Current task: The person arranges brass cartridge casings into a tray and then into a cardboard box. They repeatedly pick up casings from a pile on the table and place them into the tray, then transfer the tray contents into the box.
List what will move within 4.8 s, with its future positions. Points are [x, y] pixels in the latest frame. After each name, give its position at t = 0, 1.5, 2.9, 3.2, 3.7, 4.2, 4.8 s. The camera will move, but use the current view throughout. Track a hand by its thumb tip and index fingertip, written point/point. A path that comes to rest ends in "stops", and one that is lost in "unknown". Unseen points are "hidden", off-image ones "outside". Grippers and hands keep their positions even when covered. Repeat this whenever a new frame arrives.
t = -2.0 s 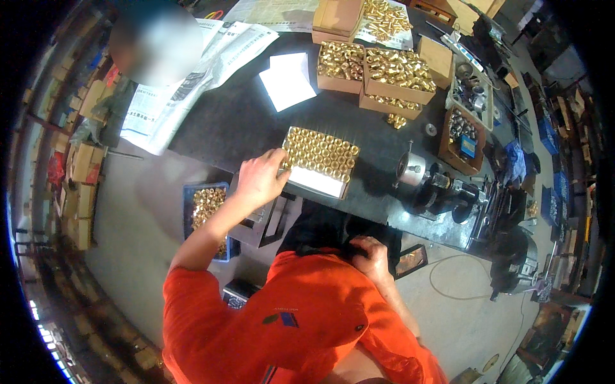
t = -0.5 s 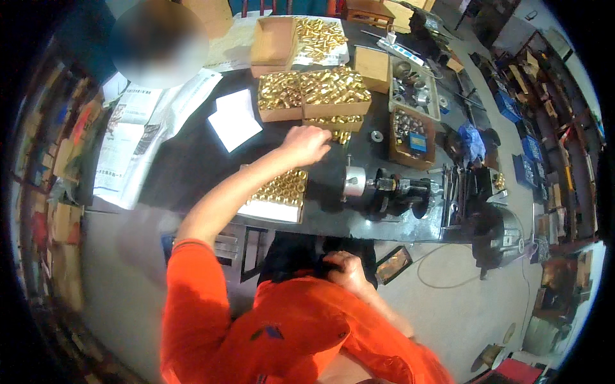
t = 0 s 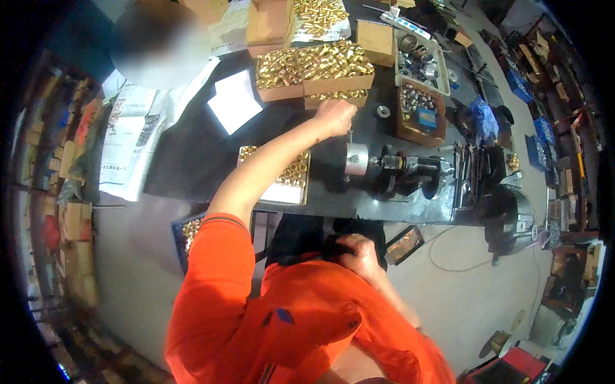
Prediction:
brass casing: hidden [352, 112] hidden hidden [265, 187] [267, 186] hidden
left hand: [348, 119]/[347, 116] [256, 191]/[251, 182] [339, 123]/[338, 117] [330, 124]/[328, 117] [265, 193]/[264, 181] [266, 189]/[263, 182] [331, 134]/[331, 127]

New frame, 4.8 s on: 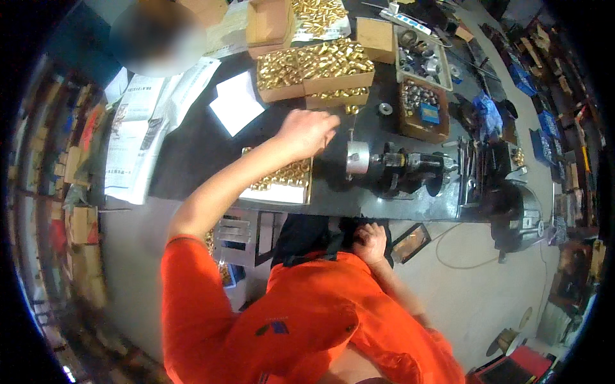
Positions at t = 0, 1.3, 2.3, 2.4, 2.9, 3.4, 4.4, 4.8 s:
brass casing: [348, 109] [276, 194] hidden hidden hidden hidden hidden hidden
brass casing: [355, 109] [355, 109] [355, 109] [355, 109] [342, 116] [331, 122] [278, 185] hidden
left hand: [329, 134]/[329, 127] [274, 199]/[274, 191] [284, 171]/[279, 159] [307, 145]/[302, 137] [348, 116]/[348, 111] [325, 125]/[325, 117] [281, 195]/[280, 191] [283, 193]/[282, 187]

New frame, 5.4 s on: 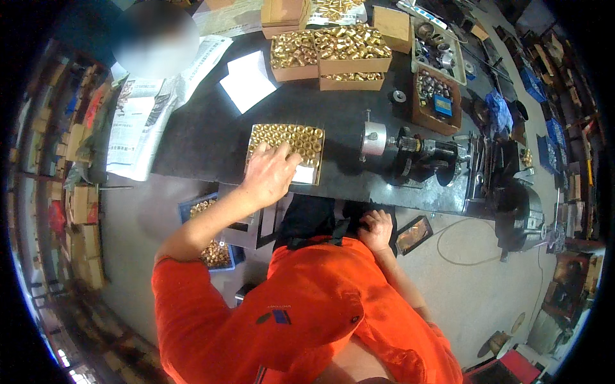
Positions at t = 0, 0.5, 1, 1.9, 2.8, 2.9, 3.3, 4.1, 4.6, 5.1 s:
brown cardboard box: [353, 49] [353, 49] [353, 49] [355, 56] [361, 57] [363, 62] [364, 98] [378, 123] [376, 113] [376, 110]
left hand: [293, 171]/[294, 163] [292, 172]/[294, 160] [308, 59]/[307, 64] [319, 44]/[324, 58] [318, 45]/[325, 54] [319, 49]/[326, 57] [326, 81]/[332, 95] [341, 98]/[347, 123] [347, 132]/[334, 99] [347, 132]/[338, 102]
right hand: [363, 227]/[364, 223] [363, 232]/[362, 223] [459, 210]/[436, 179] [383, 45]/[371, 38] [396, 44]/[380, 37] [396, 47]/[379, 42] [389, 80]/[376, 83] [398, 110]/[387, 121] [420, 130]/[409, 108] [428, 146]/[411, 138]

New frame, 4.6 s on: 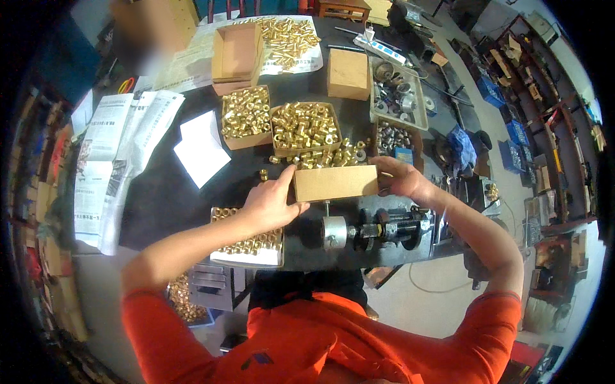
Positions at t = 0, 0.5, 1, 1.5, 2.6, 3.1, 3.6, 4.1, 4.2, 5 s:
brown cardboard box: [335, 181] [335, 179] [323, 174] [303, 66] [299, 80] [298, 89] stops
brass casing: hidden hidden hidden hidden hidden hidden [309, 248] [264, 258] [263, 261] hidden
left hand: [307, 206]/[291, 168] [306, 204]/[296, 171] [298, 146]/[292, 156] [274, 75]/[263, 64] [271, 90]/[273, 65] [291, 118]/[298, 93] [301, 260]/[313, 240] [262, 261]/[262, 254] [268, 267]/[268, 260] [296, 277]/[296, 279]
right hand: [382, 193]/[369, 168] [391, 208]/[372, 203] [377, 171]/[361, 166] [405, 121]/[382, 105] [364, 136]/[368, 126] [386, 119]/[359, 105] [348, 265]/[315, 257] [344, 298]/[318, 286] [330, 305]/[310, 291] [313, 313]/[300, 300]

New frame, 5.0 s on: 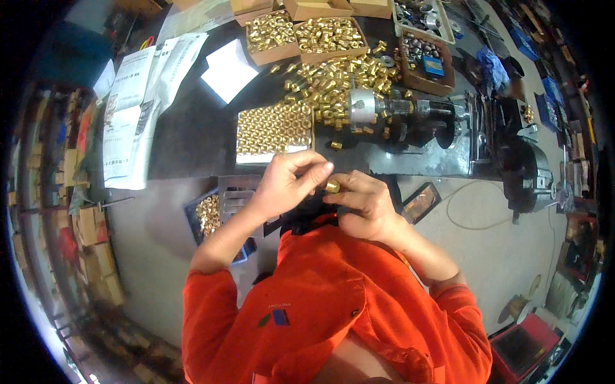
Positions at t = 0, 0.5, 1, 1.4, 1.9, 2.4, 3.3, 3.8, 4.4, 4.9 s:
brass casing: [332, 186] [329, 188] [296, 158] [295, 149] hidden hidden hidden hidden hidden hidden
brass casing: [335, 145] [335, 145] [335, 145] [335, 145] [335, 145] [346, 136] hidden hidden hidden hidden
left hand: [324, 168]/[325, 173] [324, 194]/[324, 183] [298, 162]/[294, 153] [296, 154]/[293, 147] [296, 153]/[293, 144] [332, 146]/[333, 144] [335, 185]/[335, 176] [308, 201]/[310, 189] [281, 209]/[282, 200] [261, 216]/[261, 211]
right hand: [344, 217]/[329, 198] [343, 218]/[327, 201] [344, 216]/[328, 197] [345, 217]/[328, 198] [345, 216]/[331, 197] [358, 215]/[344, 197] [339, 211]/[344, 202] [337, 215]/[342, 206] [370, 195]/[362, 192] [382, 207]/[383, 208]

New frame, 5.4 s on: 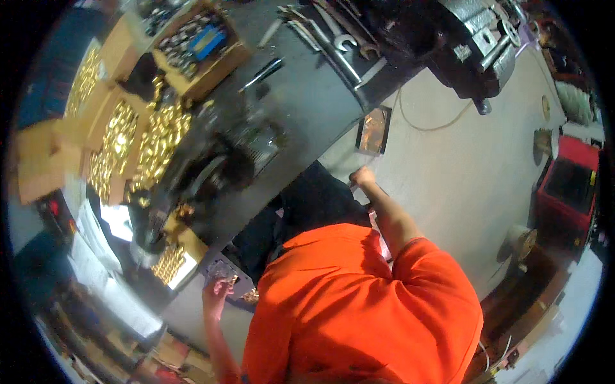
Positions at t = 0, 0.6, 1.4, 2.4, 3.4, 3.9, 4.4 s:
left hand: [227, 285]/[228, 280] [226, 295]/[227, 289] [226, 290]/[227, 284] [229, 279]/[226, 268] [217, 181]/[210, 168] [216, 191]/[209, 184] [159, 250]/[150, 242]
right hand: [351, 181]/[355, 180] [335, 202]/[337, 201] [334, 212]/[332, 210] [352, 167]/[346, 164] [316, 190]/[303, 179] stops

